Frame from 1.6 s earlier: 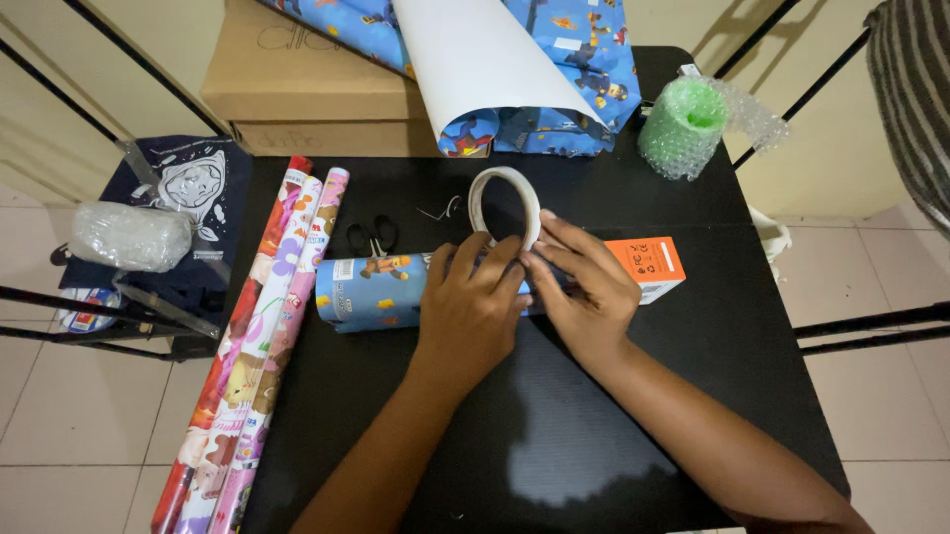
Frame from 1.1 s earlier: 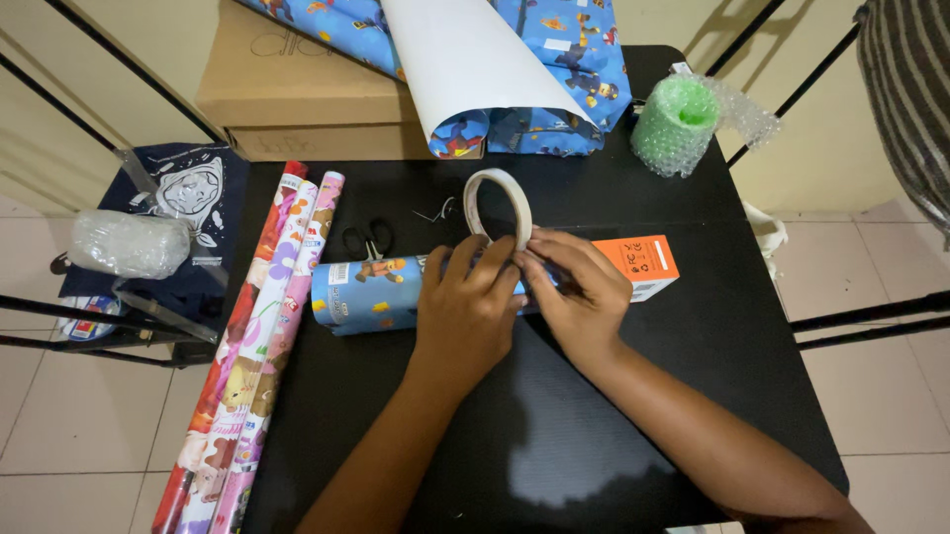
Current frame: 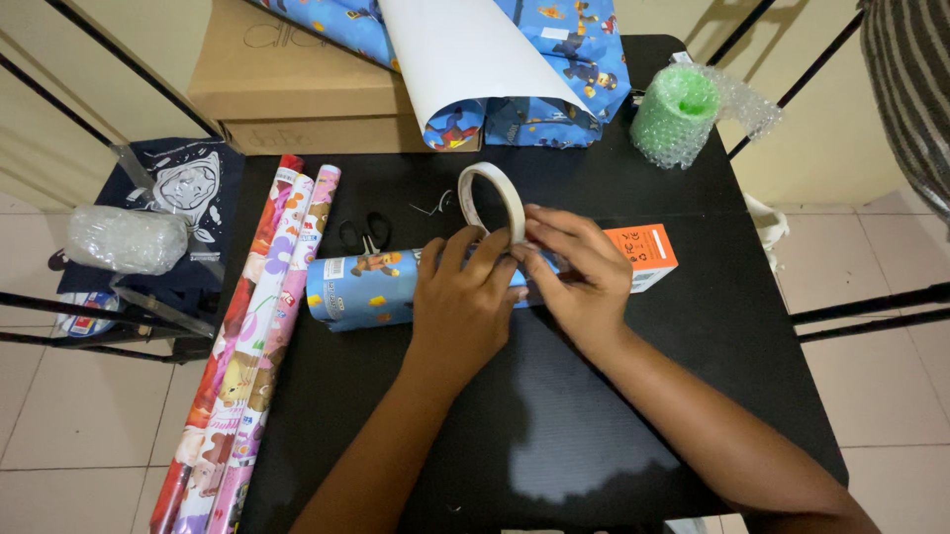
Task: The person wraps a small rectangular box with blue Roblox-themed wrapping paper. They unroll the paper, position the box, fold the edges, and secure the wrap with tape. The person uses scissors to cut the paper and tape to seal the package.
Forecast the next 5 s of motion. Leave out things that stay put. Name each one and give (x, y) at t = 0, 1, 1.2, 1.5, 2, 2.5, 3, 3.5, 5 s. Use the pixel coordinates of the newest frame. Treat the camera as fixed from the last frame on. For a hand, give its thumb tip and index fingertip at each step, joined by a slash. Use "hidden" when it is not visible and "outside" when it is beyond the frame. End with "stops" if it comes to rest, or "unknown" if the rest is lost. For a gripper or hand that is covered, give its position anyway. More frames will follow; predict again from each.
white tape roll: (491, 205) (495, 209) (494, 209) (484, 186) (491, 191) (492, 197) (495, 188) hidden (488, 195)
black-handled scissors: (367, 239) (367, 239) (367, 239) (367, 239) hidden hidden hidden (362, 231) (575, 235)
left hand: (527, 292)/(517, 256) (525, 289)/(513, 259) (515, 282)/(513, 253) (512, 271)/(503, 237) (504, 279)/(503, 246) (513, 275)/(506, 237) (507, 286)/(506, 236) (504, 269)/(504, 232) (524, 279)/(513, 236)
right hand: (521, 251)/(532, 228) (532, 258)/(532, 248) (527, 267)/(536, 249) (434, 249)/(463, 232) (380, 257)/(348, 246) (368, 229)/(358, 228) (347, 199)/(360, 197) (428, 257)/(421, 218) (597, 261)/(606, 207)

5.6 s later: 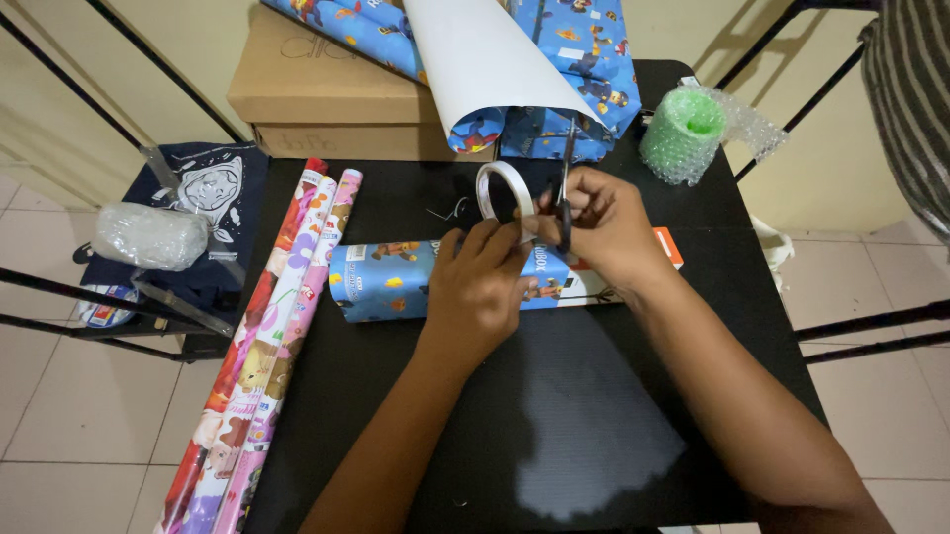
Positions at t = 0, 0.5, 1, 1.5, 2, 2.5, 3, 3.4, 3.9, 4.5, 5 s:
white tape roll: (505, 200) (520, 198) (525, 198) (524, 198) (526, 199) (524, 198) (529, 197) stops
black-handled scissors: (564, 196) (587, 174) (589, 233) (583, 240) (594, 227) (548, 244) (567, 261) (604, 277) (632, 270) (592, 248) (576, 246)
right hand: (532, 224)/(546, 206) (555, 190)/(567, 191) (603, 271)/(620, 216) (603, 274)/(613, 219) (608, 260)/(625, 207) (559, 242)/(555, 217) (564, 261)/(564, 241) (565, 309)/(579, 225) (600, 306)/(614, 232) (605, 285)/(629, 231) (592, 282)/(601, 230)

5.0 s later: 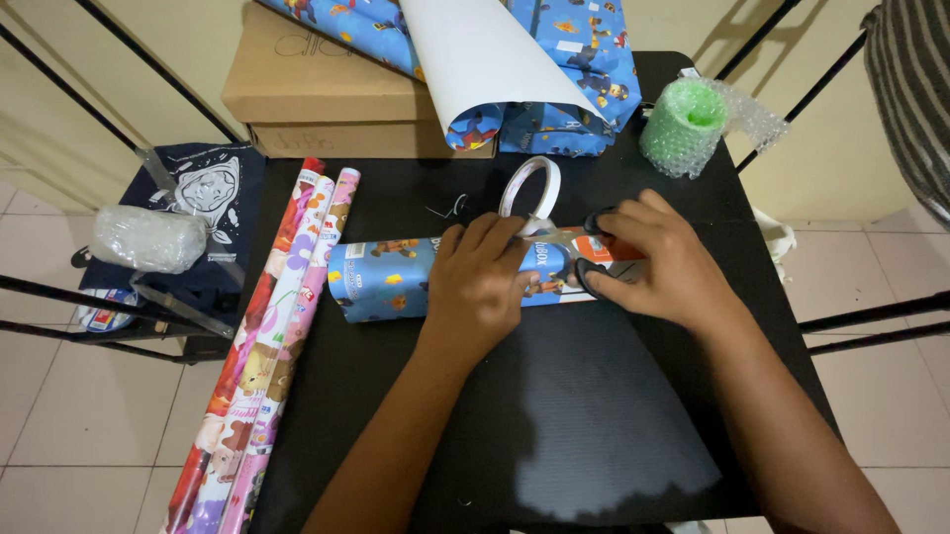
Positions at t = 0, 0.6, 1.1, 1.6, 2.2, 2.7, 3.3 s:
black-handled scissors: (574, 242) (581, 238) (603, 226) (637, 221) (615, 294) (621, 273) (616, 310)
small piece of white tape: hidden hidden (576, 197) (609, 195) (579, 273) (588, 247) (592, 263)
right hand: (591, 278)/(600, 225) (601, 263)/(603, 228) (612, 264)/(629, 214) (647, 254)/(661, 193) (638, 337)/(654, 286) (638, 309)/(659, 253) (630, 361)/(645, 323)

